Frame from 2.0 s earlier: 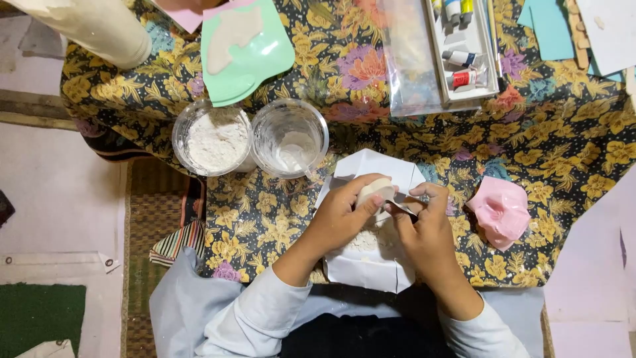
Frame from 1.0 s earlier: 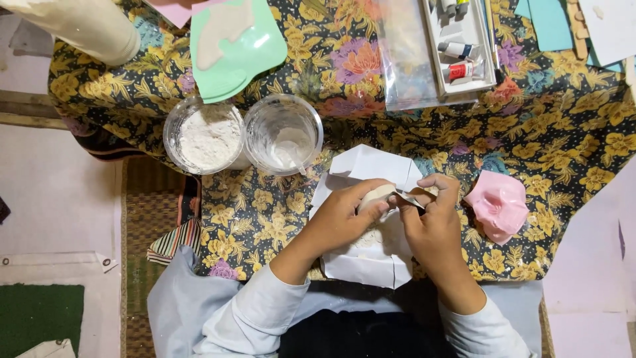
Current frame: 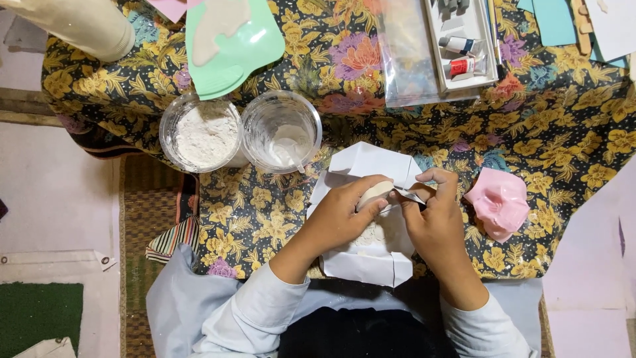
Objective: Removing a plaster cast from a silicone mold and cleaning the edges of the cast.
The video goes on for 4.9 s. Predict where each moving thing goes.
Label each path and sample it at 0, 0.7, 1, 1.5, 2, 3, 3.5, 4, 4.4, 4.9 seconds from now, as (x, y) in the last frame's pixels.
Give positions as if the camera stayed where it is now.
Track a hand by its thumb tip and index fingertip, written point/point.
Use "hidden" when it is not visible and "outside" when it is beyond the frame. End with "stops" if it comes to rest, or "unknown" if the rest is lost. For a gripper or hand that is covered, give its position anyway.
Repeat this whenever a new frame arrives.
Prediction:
white fish-shaped plaster cast: (375, 193) (376, 197) (376, 199) (376, 198) (372, 193) (362, 185) (368, 182) (374, 183) stops
small gray-green sandpaper piece: (409, 195) (410, 195) (408, 196) (417, 197) (442, 186) (435, 160) stops
wooden popsicle stick: hidden hidden hidden hidden hidden (370, 244) (398, 182) (396, 171) (399, 172) (384, 181)
left hand: (382, 203)/(388, 181) (385, 208)/(389, 188) (388, 212)/(392, 189) (386, 211)/(389, 189) (371, 197)/(380, 177) (352, 198)/(365, 142) (370, 202)/(371, 147) (376, 208)/(378, 153) stops
right hand: (399, 191)/(420, 178) (393, 193)/(409, 177) (402, 195)/(412, 176) (416, 195)/(428, 177) (446, 184)/(452, 166) (386, 229)/(377, 227) (411, 196)/(408, 187) (413, 182)/(411, 177) (413, 183)/(412, 179) (404, 192)/(399, 188)

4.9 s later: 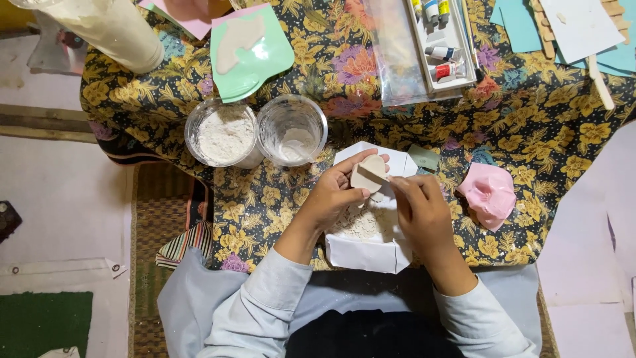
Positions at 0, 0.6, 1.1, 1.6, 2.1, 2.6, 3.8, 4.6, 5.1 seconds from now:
wooden popsicle stick: (378, 175) (374, 177) (372, 181) (365, 185) (370, 181) (371, 180) (369, 183) (363, 197) (361, 199)
left hand: (371, 196)/(374, 151) (370, 196)/(372, 149) (371, 198)/(373, 149) (371, 197)/(373, 148) (370, 200)/(371, 149) (371, 200)/(373, 147) (370, 205)/(370, 141) (341, 171)/(374, 144) (335, 161)/(371, 146)
right hand: (395, 184)/(391, 180) (393, 187)/(391, 185) (390, 191)/(389, 186) (383, 192)/(380, 190) (383, 193)/(383, 189) (387, 191)/(385, 189) (383, 193)/(384, 194) (380, 203)/(375, 199) (379, 206)/(375, 202)

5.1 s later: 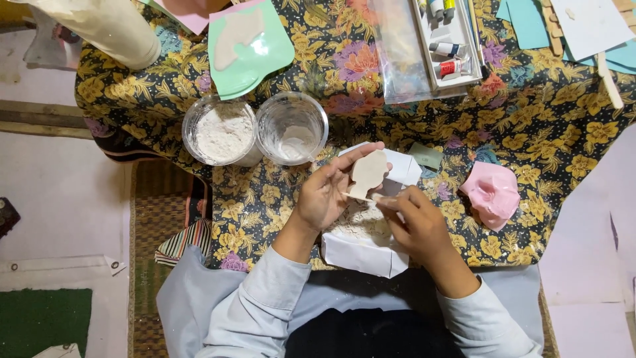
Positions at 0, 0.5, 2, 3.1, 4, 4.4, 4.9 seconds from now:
wooden popsicle stick: (363, 198) (372, 184) (380, 178) (408, 173) (380, 187) (382, 185) (369, 189)
left hand: (336, 159)/(374, 143) (367, 187)/(377, 145) (372, 190)/(374, 147) (368, 182)/(375, 154) (369, 177)/(370, 164) (367, 179)/(370, 165) (367, 180)/(371, 156)
right hand: (381, 205)/(377, 202) (388, 196)/(388, 193) (398, 190)/(397, 188) (415, 181)/(417, 177) (393, 194)/(389, 185) (392, 192)/(390, 183) (385, 197)/(380, 188)

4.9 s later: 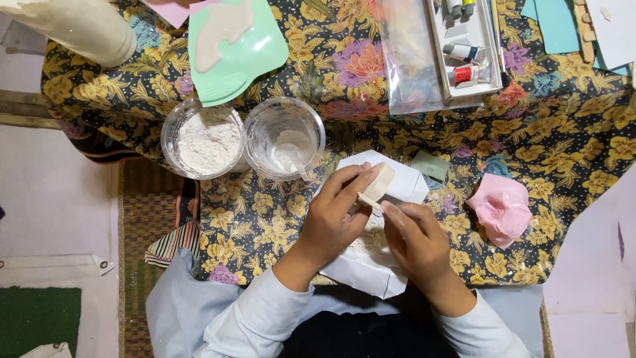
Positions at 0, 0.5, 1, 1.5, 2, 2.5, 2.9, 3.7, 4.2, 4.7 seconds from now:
white fish-shaped plaster cast: (376, 186) (371, 186) (373, 186) (388, 211) (388, 214) (396, 209) (389, 210) (379, 225) (373, 219) (363, 208)
wooden popsicle stick: (373, 203) (392, 200) (384, 201) (439, 185) (437, 206) (446, 188) (453, 219) (428, 211) (417, 213) (411, 222)
left hand: (370, 195)/(377, 171) (372, 195)/(367, 176) (373, 195)/(365, 182) (385, 214)/(379, 199) (385, 211)/(398, 197) (380, 206)/(410, 204) (393, 245)/(387, 191) (390, 242)/(385, 218) (383, 238)/(371, 204) (358, 188)/(373, 173)
right hand: (390, 211)/(384, 203) (399, 207)/(399, 198) (393, 213)/(393, 204) (432, 211)/(413, 181) (413, 215)/(399, 193) (416, 212)/(417, 183) (404, 222)/(429, 187) (406, 224)/(399, 217) (400, 230)/(395, 224) (420, 231)/(395, 216)

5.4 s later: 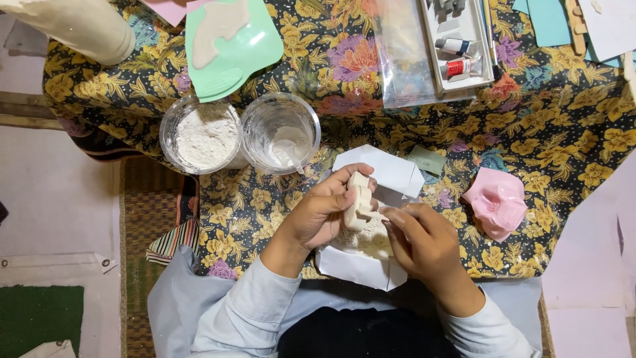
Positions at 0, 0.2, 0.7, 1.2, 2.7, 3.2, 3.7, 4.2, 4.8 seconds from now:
white fish-shaped plaster cast: (358, 201) (355, 197) (356, 199) (358, 186) (364, 196) (368, 205) (373, 215) stops
wooden popsicle stick: (376, 215) (370, 221) (393, 217) (382, 210) (422, 216) (426, 215) (424, 208) (427, 212) (430, 212)
left hand: (352, 187)/(368, 169) (349, 183)/(364, 164) (349, 192)/(360, 162) (351, 191)/(354, 152) (369, 212)/(370, 166) (373, 227)/(372, 183) (373, 236)/(386, 195) (373, 232)/(382, 189) (373, 237)/(387, 196)
right hand: (388, 214)/(386, 211) (387, 220)/(377, 216) (404, 221)/(400, 209) (390, 213)/(389, 206) (402, 205)/(391, 212) (397, 210)/(394, 196) (384, 221)/(398, 188) (388, 214)/(394, 196) (408, 205)/(417, 178)

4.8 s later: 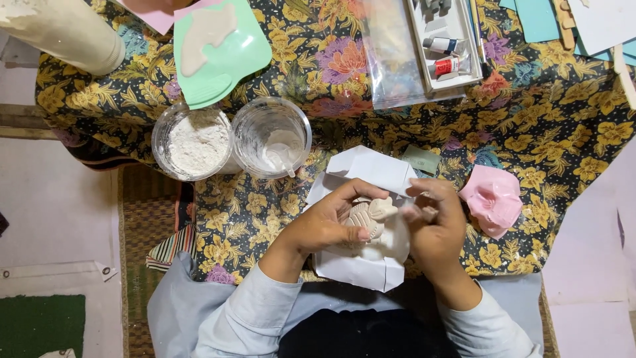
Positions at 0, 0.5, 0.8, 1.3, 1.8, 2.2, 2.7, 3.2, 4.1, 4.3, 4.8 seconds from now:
white fish-shaped plaster cast: (369, 217) (369, 210) (366, 211) (363, 208) (369, 233) (378, 288) (414, 157) outside outside outside outside
wooden popsicle stick: (425, 212) (425, 221) (420, 212) (425, 176) hidden hidden hidden (379, 241) stops
left hand: (369, 238)/(383, 197) (367, 230)/(385, 188) (363, 228)/(381, 188) (353, 213)/(378, 177) (371, 262)/(367, 196) (380, 318)/(377, 251) (341, 239)/(345, 228) (335, 235)/(336, 233) (337, 229)/(335, 229) stops
right hand: (403, 205)/(411, 177) (392, 211)/(402, 185) (384, 206)/(402, 175) (438, 192)/(429, 173) (393, 267)/(393, 237) (386, 301)/(382, 253) (436, 153)/(428, 135) outside outside outside outside

